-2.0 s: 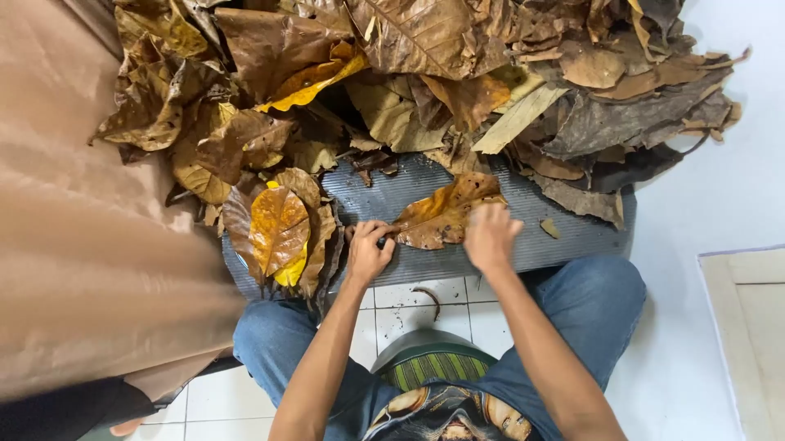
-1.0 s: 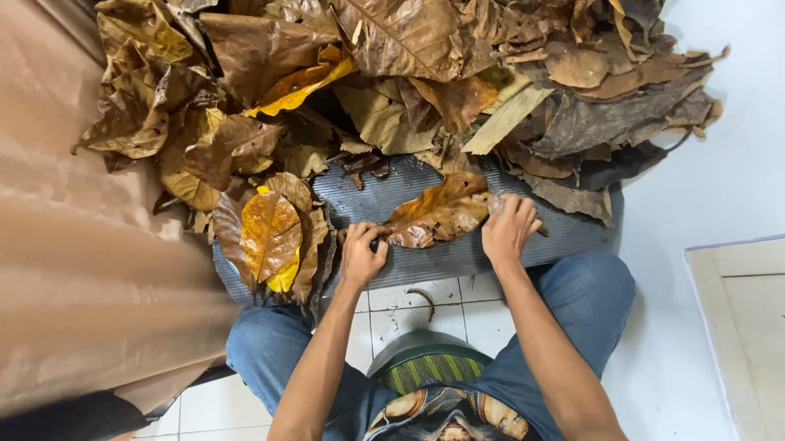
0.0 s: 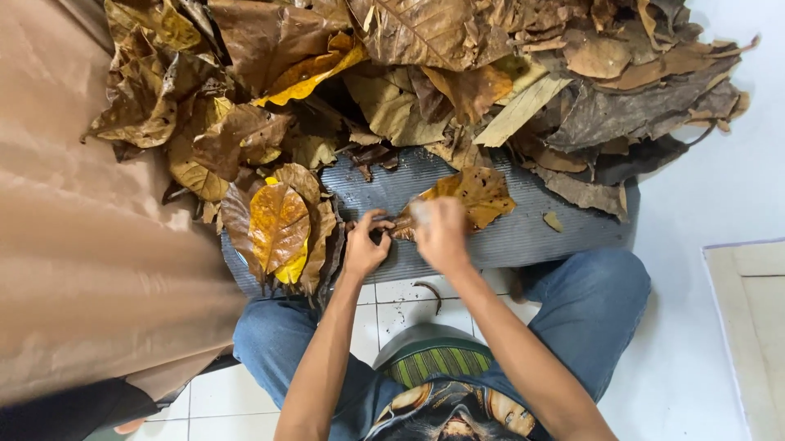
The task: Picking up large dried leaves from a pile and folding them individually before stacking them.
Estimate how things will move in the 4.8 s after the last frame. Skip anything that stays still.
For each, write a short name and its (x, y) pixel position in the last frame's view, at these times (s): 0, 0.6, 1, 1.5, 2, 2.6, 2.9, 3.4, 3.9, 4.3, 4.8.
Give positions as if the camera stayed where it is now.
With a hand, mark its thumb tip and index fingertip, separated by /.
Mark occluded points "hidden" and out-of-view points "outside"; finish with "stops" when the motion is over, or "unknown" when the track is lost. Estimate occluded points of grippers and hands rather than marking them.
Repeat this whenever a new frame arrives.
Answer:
yellow-brown leaf with holes: (466, 200) (451, 207) (429, 202) (441, 202) (441, 209) (438, 212) (434, 211) (452, 208) (437, 217) (453, 217) (431, 219)
small gray cloth: (420, 213) (501, 205) (450, 205) (432, 219) (505, 186) (490, 212) (527, 188) (385, 219) (464, 178) (374, 222) (441, 180)
left hand: (387, 237)/(389, 216) (387, 236)/(389, 229) (410, 231)/(409, 227) (408, 236)/(404, 231) (410, 235)/(402, 216) (407, 234)/(396, 218) (392, 237)/(384, 225) (390, 237)/(386, 235) (390, 234)/(386, 233) (389, 239)/(383, 237) (390, 236)/(386, 231)
right hand: (421, 225)/(420, 212) (502, 219)/(507, 209) (446, 213)/(447, 203) (438, 235)/(433, 222) (507, 194)/(511, 186) (492, 225)/(493, 210) (529, 196)/(535, 185) (394, 227)/(388, 219) (466, 191)/(468, 182) (382, 234)/(372, 222) (444, 192)/(443, 182)

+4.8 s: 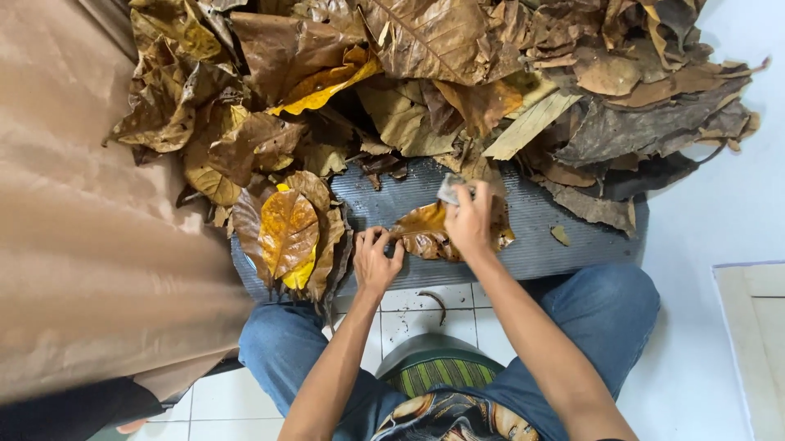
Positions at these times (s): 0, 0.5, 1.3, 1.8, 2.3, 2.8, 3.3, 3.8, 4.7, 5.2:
yellow-brown leaf with holes: (439, 229) (440, 224) (442, 227) (462, 221) (444, 226) (444, 222) (468, 217) (455, 223) stops
small gray cloth: (450, 190) (435, 210) (454, 203) (405, 222) (438, 202) (462, 207) (427, 216) (509, 204) (512, 188) (469, 208)
right hand: (453, 202)/(452, 192) (436, 210)/(434, 207) (463, 217)/(458, 207) (414, 236)/(408, 224) (444, 212)/(440, 203) (464, 223)/(464, 210) (440, 227)/(437, 218) (509, 219)/(512, 209) (512, 204)/(517, 194) (468, 230)/(474, 215)

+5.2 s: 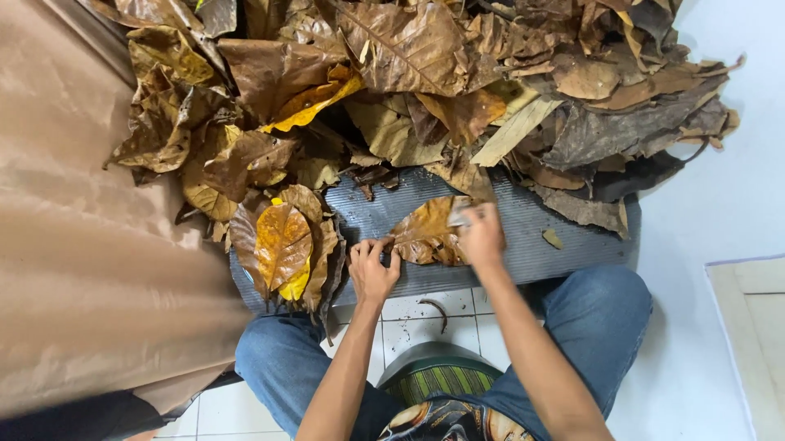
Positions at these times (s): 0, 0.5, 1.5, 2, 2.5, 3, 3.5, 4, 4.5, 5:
yellow-brown leaf with holes: (439, 230) (454, 226) (458, 228) (434, 229) (443, 231) (459, 227) (441, 229) (457, 226) (438, 230) (438, 232)
small gray cloth: (459, 214) (426, 222) (411, 228) (445, 212) (487, 210) (482, 208) (476, 207) (419, 226) (447, 205) (457, 210)
right hand: (459, 237)/(463, 221) (435, 234)/(429, 221) (421, 240)/(411, 227) (432, 205)/(445, 200) (483, 217)/(483, 213) (408, 243)/(401, 227) (480, 224)/(469, 210) (430, 243)/(413, 230) (448, 214)/(448, 210) (463, 226)/(458, 213)

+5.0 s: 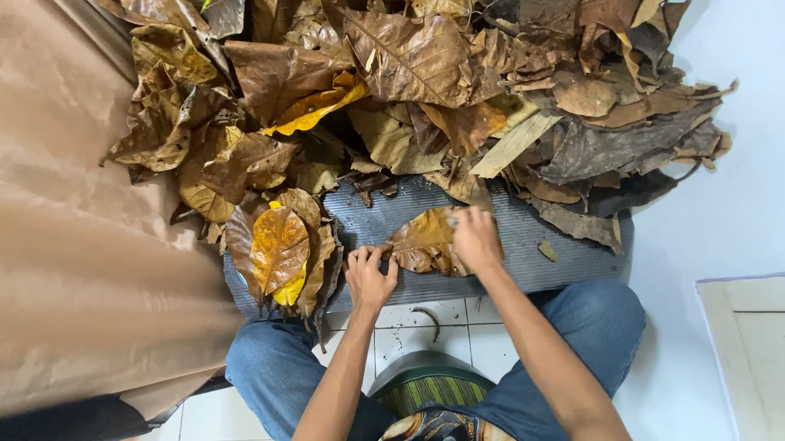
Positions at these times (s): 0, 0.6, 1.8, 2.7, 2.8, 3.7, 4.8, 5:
yellow-brown leaf with holes: (435, 240) (457, 238) (400, 238) (247, 235) (247, 234) (250, 231) (276, 237) (279, 234)
small gray cloth: (455, 219) (413, 233) (497, 230) (451, 250) stops
left hand: (391, 261)/(388, 250) (392, 260)/(389, 250) (374, 271)/(365, 262) (239, 266)/(191, 243) (273, 260)/(242, 242) (262, 249)/(256, 233) (323, 256)/(295, 234) (299, 255)/(282, 229)
right hand: (460, 235)/(456, 222) (414, 244)/(410, 230) (495, 232)/(496, 215) (440, 252)/(450, 250) stops

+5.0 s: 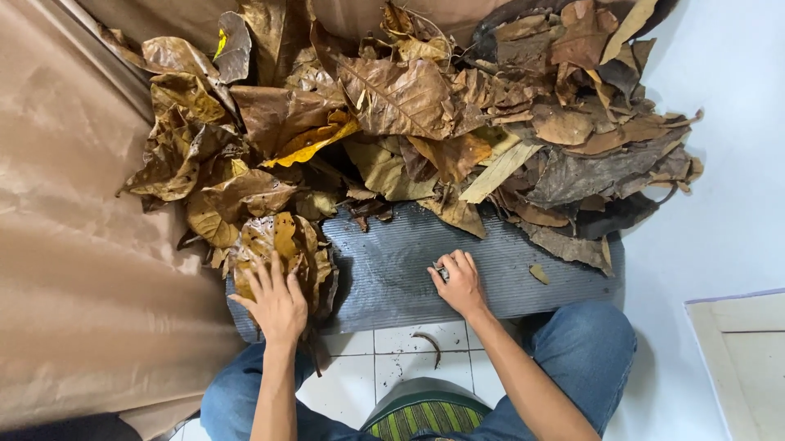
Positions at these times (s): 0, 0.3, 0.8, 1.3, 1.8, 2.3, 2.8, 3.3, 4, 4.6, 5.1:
yellow-brown leaf with holes: (270, 255) (268, 255) (266, 275) stops
small gray cloth: (442, 272) (441, 272) (442, 273) (445, 274) (443, 275) (441, 273) (442, 272) (442, 273) (443, 278) (460, 300) (449, 266)
smooth golden-tan leaf: (453, 156) (453, 156) (453, 156) (453, 156) (451, 118) (471, 78) (462, 4) (470, 14) (464, 215) (433, 255) (473, 268)
large glossy brown veined leaf: (396, 97) (396, 97) (396, 97) (396, 97) (405, 66) (387, 50) (460, 82) (410, 102) stops
left hand: (293, 275)/(277, 252) (301, 273)/(273, 250) (325, 244)/(311, 223) (419, 181)/(435, 152) (423, 108)/(426, 104) (422, 47)/(421, 47) outside outside (442, 245)/(454, 235) (418, 281)/(430, 267) (415, 282)/(426, 266)
right hand: (430, 270)/(441, 270) (431, 271)/(441, 270) (431, 270)/(442, 271) (432, 270)/(442, 270) (432, 270)/(442, 271) (432, 269)/(443, 270) (432, 269)/(444, 272) (432, 269)/(445, 273) (435, 273)/(442, 273) (467, 317)/(460, 294) (439, 264)/(440, 255)

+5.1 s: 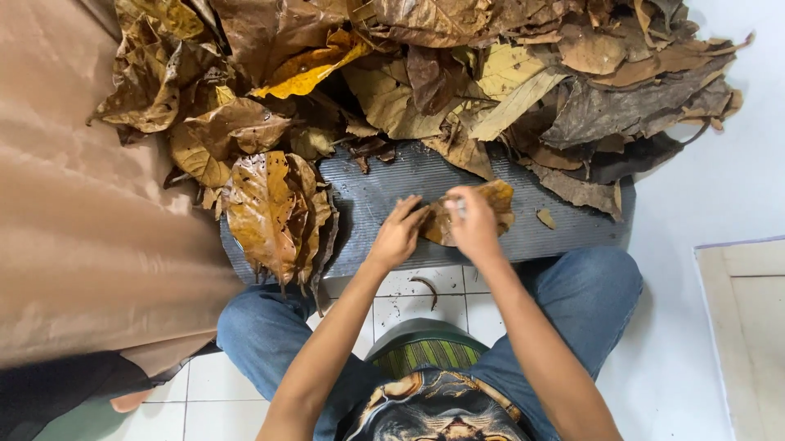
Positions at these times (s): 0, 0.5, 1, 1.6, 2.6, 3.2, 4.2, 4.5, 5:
small gray cloth: (456, 207) (435, 222) (455, 196) (475, 206) (478, 210) (393, 223) (406, 220) (487, 201) hidden
smooth golden-tan leaf: (478, 211) (467, 201) (449, 208) (452, 212) (453, 209) (464, 209) (465, 203) (452, 205) (466, 204)
left hand: (418, 224)/(431, 208) (394, 228)/(398, 225) (390, 229)/(399, 227) (387, 227)/(396, 227) stops
right hand: (445, 205)/(447, 195) (438, 234)/(431, 219) (459, 204)/(454, 188) (475, 220)/(472, 208) (474, 229)/(475, 211) (400, 229)/(392, 219) (412, 227)/(406, 218) (488, 215)/(485, 198) (409, 244)/(407, 213)

